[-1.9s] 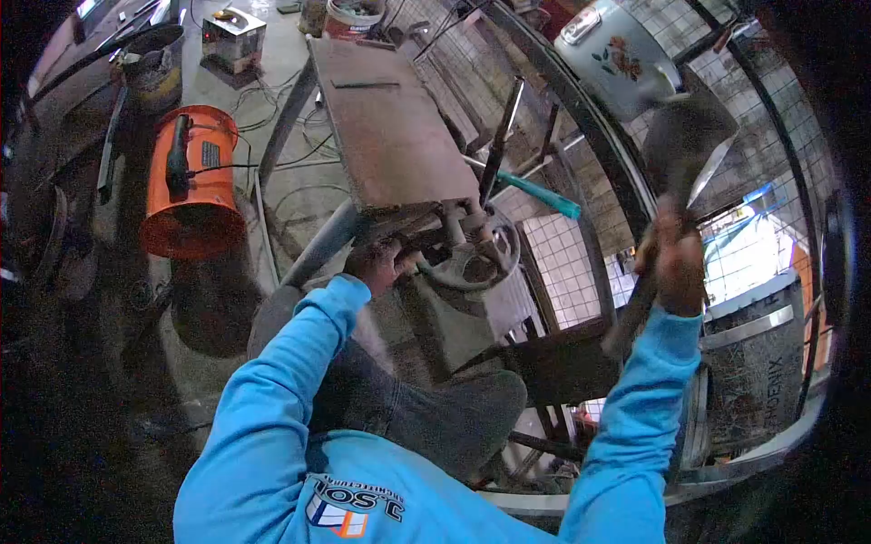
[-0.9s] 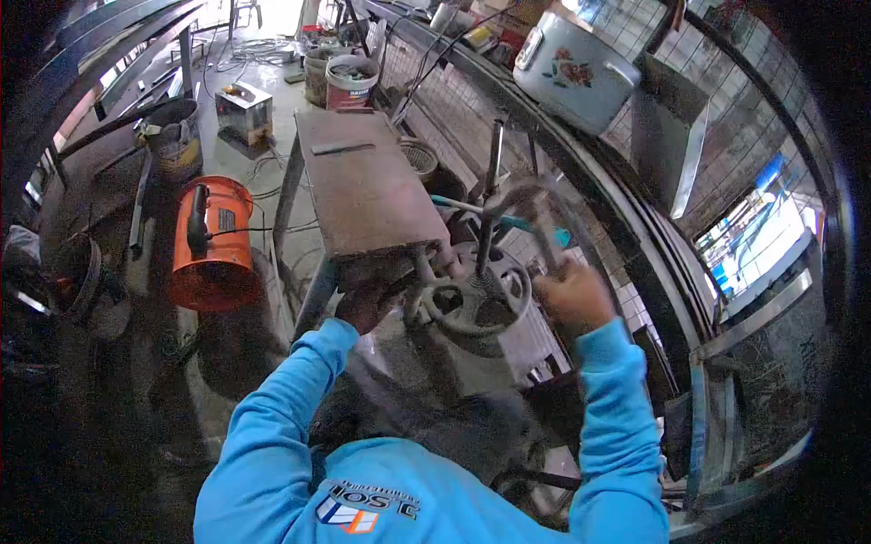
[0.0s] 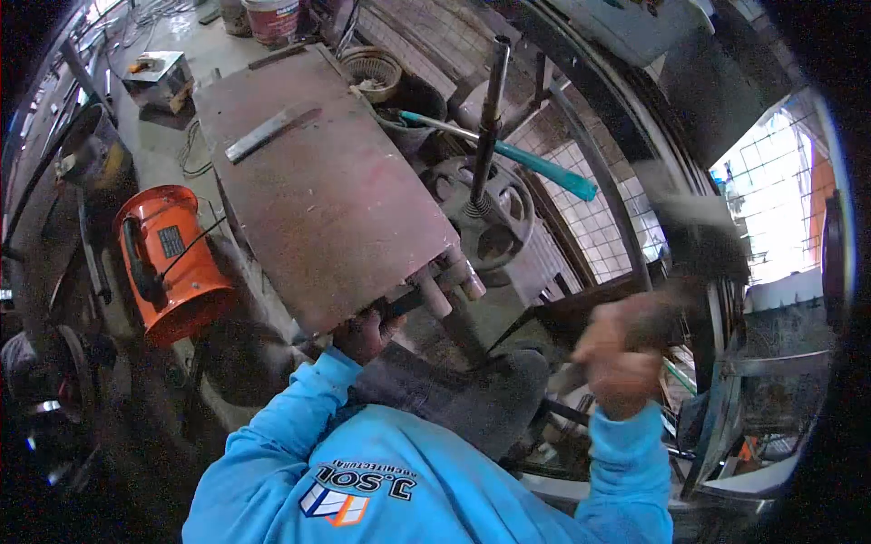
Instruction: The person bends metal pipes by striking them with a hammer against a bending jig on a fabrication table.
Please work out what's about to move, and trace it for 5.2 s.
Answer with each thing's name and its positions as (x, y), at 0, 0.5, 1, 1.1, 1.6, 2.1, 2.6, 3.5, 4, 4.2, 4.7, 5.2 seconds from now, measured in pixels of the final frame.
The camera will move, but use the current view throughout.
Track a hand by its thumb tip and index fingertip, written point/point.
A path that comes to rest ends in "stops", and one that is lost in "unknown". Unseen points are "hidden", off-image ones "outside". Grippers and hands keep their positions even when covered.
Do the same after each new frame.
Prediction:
claw hammer with wooden handle: (660, 302) (588, 339) (750, 486) (767, 478) (747, 475) (758, 445) (718, 396) (577, 310) (643, 245) (578, 308) (579, 325) (617, 392)
hook-shaped flat metal bar: (429, 288) (449, 279) (452, 284) (448, 287) (451, 282) (453, 282) (452, 285) (461, 289) (459, 295) (456, 296) (447, 299) (448, 295)
left hand: (391, 314)/(384, 299) (416, 317)/(406, 303) (424, 315)/(406, 299) (426, 315)/(408, 298) (424, 309)/(413, 289) (422, 314)/(411, 291) (418, 312)/(411, 287) (416, 319)/(412, 298) (415, 317)/(412, 301) (427, 318)/(422, 295) (421, 329)/(413, 292) (419, 327)/(411, 312)
right hand: (586, 321)/(586, 310) (564, 361)/(573, 356) (751, 443)/(761, 415) unknown

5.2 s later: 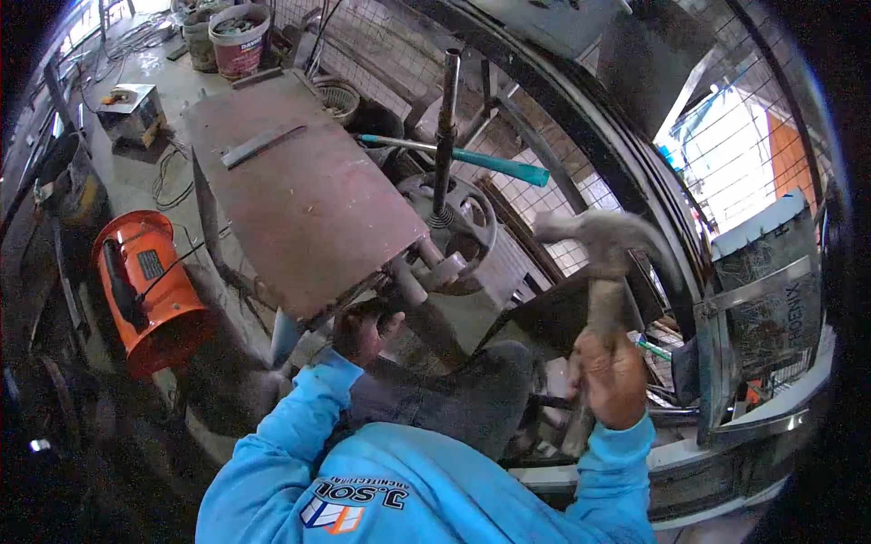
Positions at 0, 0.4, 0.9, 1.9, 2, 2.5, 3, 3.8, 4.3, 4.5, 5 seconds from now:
claw hammer with wooden handle: (603, 320) (781, 306) (692, 280) (793, 305) (746, 318) (653, 305) (566, 315) (717, 319) (766, 376) (714, 343) (748, 369)
left hand: (400, 316)/(391, 304) (394, 318)/(385, 297) (390, 312)/(387, 297) (406, 310)/(388, 291) (406, 309)/(387, 288) (404, 309)/(386, 290) (406, 312)/(397, 290) (408, 312)/(389, 300) (412, 311)/(392, 303) (413, 312)/(393, 299) (421, 305)/(403, 292)

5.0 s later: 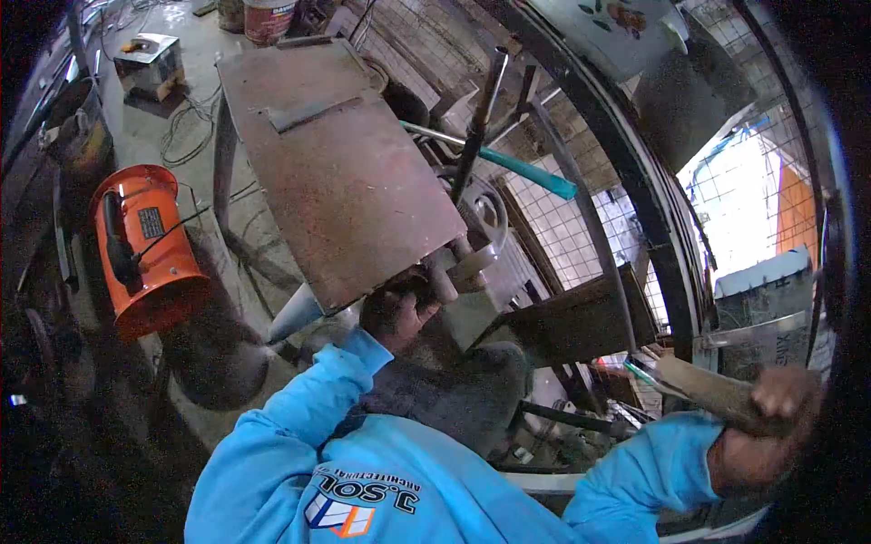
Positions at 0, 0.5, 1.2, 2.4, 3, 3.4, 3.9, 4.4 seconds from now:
claw hammer with wooden handle: (742, 404) (655, 308) (623, 336) (521, 389) (560, 321) (556, 314) (562, 374) (558, 394)
hook-shaped flat metal bar: (452, 272) (453, 274) (452, 274) (421, 260) (425, 272) (431, 274) (388, 325) (374, 319)
left hand: (441, 302)/(423, 287) (432, 304)/(411, 278) (432, 299)/(417, 282) (417, 296)/(405, 288) (425, 296)/(420, 272) (420, 302)/(416, 281) (386, 328)/(388, 296) (364, 338)/(356, 314)

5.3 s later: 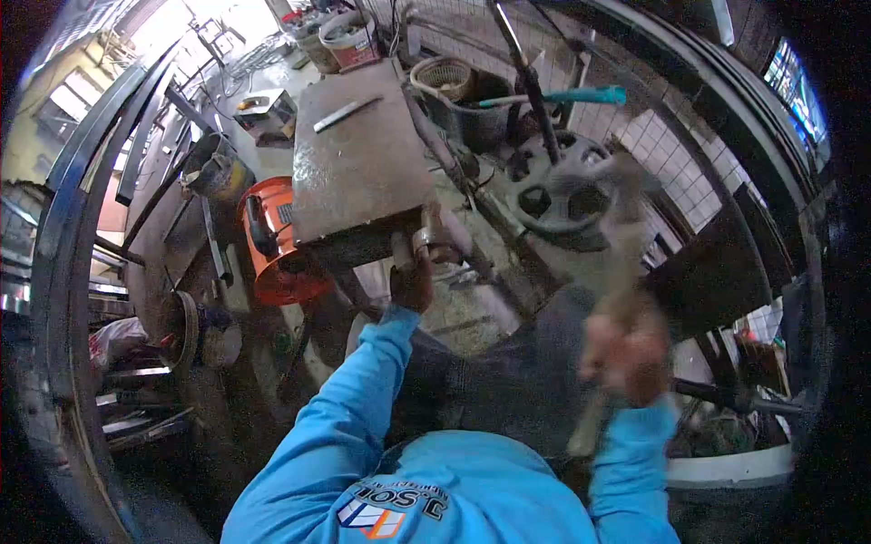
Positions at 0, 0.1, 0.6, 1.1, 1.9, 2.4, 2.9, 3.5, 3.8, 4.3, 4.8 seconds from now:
claw hammer with wooden handle: (619, 292) (733, 314) (668, 323) (666, 323) (555, 354) (522, 361) (557, 350) (510, 311) (734, 380) (570, 355) (490, 278)
hook-shaped flat metal bar: (423, 246) (422, 245) (426, 256) (429, 252) (422, 255) (399, 272) (422, 258) (430, 255) (430, 258) (421, 302) (312, 195)
left hand: (422, 251)/(413, 232) (428, 256)/(420, 239) (429, 260)/(422, 252) (421, 260)/(420, 259) (428, 267)/(425, 258) (405, 325)/(408, 316) (407, 273)/(400, 260) (411, 257)/(401, 237) (408, 274)/(404, 252) (411, 333)/(409, 310) (281, 230)/(282, 215)
right hand: (613, 317)/(596, 318) (743, 286)/(716, 302) (687, 276)/(681, 276) (673, 326)/(653, 349) (528, 362)/(538, 360) (497, 366)/(513, 365) (513, 387)/(536, 372) (489, 320)/(533, 293) (763, 273)/(736, 264) (540, 373)/(557, 370) (465, 312)/(481, 308)

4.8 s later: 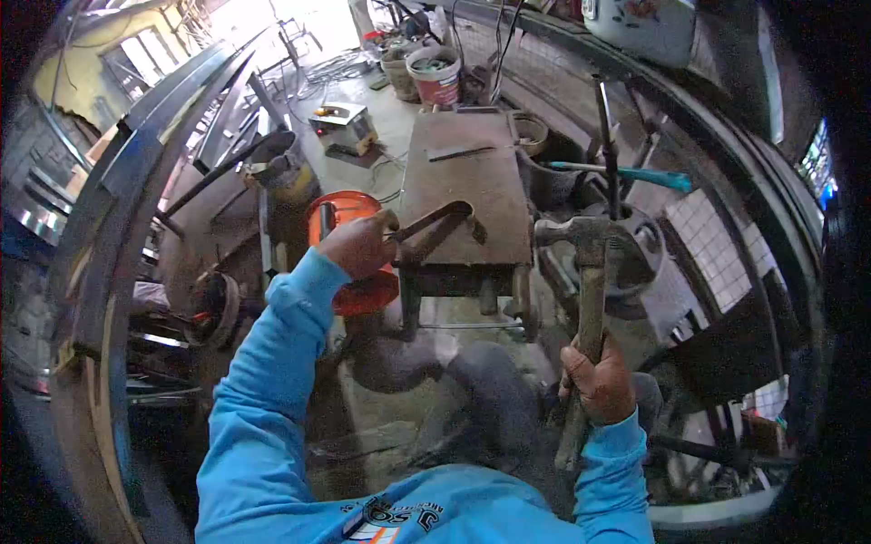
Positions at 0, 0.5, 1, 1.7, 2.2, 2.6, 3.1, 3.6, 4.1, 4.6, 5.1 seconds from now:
claw hammer with wooden handle: (591, 324) (591, 283) (539, 239) outside outside (484, 105) (494, 77) (505, 88) (529, 233) (558, 259) (557, 250)
hook-shaped flat metal bar: (427, 222) (455, 164) (391, 213) (381, 218) (388, 190) (384, 204) (372, 202) (395, 209) (397, 224) (405, 241) (392, 224)
left hand: (390, 246)/(392, 232) (418, 127)/(413, 137) (321, 194)/(334, 209) (327, 202)/(342, 216) (355, 161)/(369, 175) (347, 187)/(362, 203) (337, 191)/(352, 203) (371, 201)/(377, 204) (350, 218)/(363, 218) (373, 224)/(340, 251) (408, 218)/(398, 221)
right hand: (570, 348)/(576, 347) (583, 301)/(582, 302) (542, 257)/(554, 253) (409, 34)/(440, 52) outside/(490, 15) (490, 143)/(515, 151) (480, 119)/(509, 141) (482, 142)/(496, 155) (530, 256)/(547, 252) (563, 279)/(577, 275) (568, 271)/(579, 271)

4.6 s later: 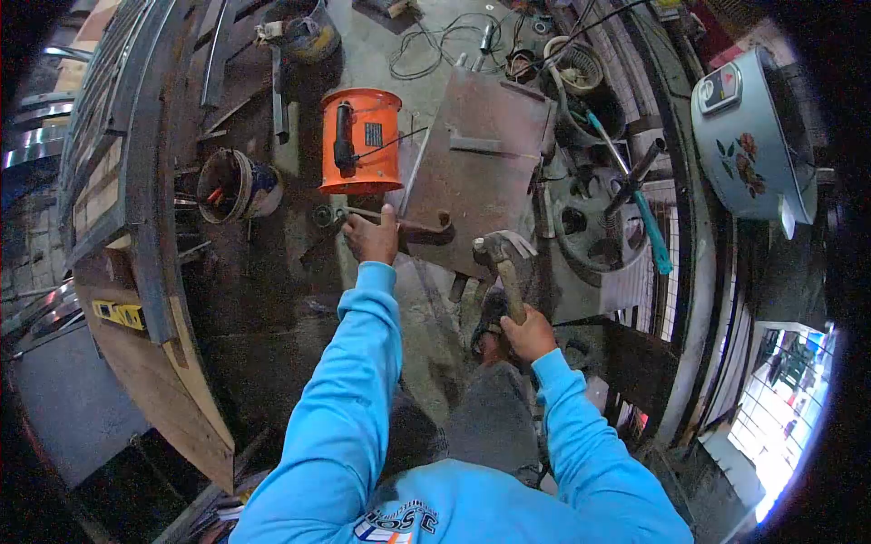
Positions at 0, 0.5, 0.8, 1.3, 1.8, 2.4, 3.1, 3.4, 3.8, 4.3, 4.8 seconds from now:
claw hammer with wooden handle: (512, 292) (514, 288) (511, 270) (473, 223) (493, 264) (477, 213) (469, 222) (475, 238) (487, 278) (508, 326) (518, 332)
hook-shaped flat metal bar: (407, 223) (399, 206) hidden hidden hidden (474, 206) (442, 231) (422, 246) (377, 282) (447, 216) (423, 288)
left hand: (382, 207)/(351, 217) (413, 209)/(405, 198) (375, 270)/(372, 273) (401, 251)/(399, 250) (460, 254)/(460, 252) (459, 211)/(458, 202) (460, 252)/(462, 244) (451, 295)/(462, 285) (397, 274)/(403, 266) (443, 206)/(427, 189) (417, 301)/(407, 296)
right hand: (501, 318)/(521, 306) (506, 318)/(522, 306) (508, 297)/(524, 286) (472, 250)/(491, 234) (478, 239)/(502, 226) (465, 246)/(489, 231) (466, 247)/(484, 236) (474, 251)/(493, 242) (488, 301)/(503, 293) (495, 340)/(498, 331) (506, 342)/(507, 336)

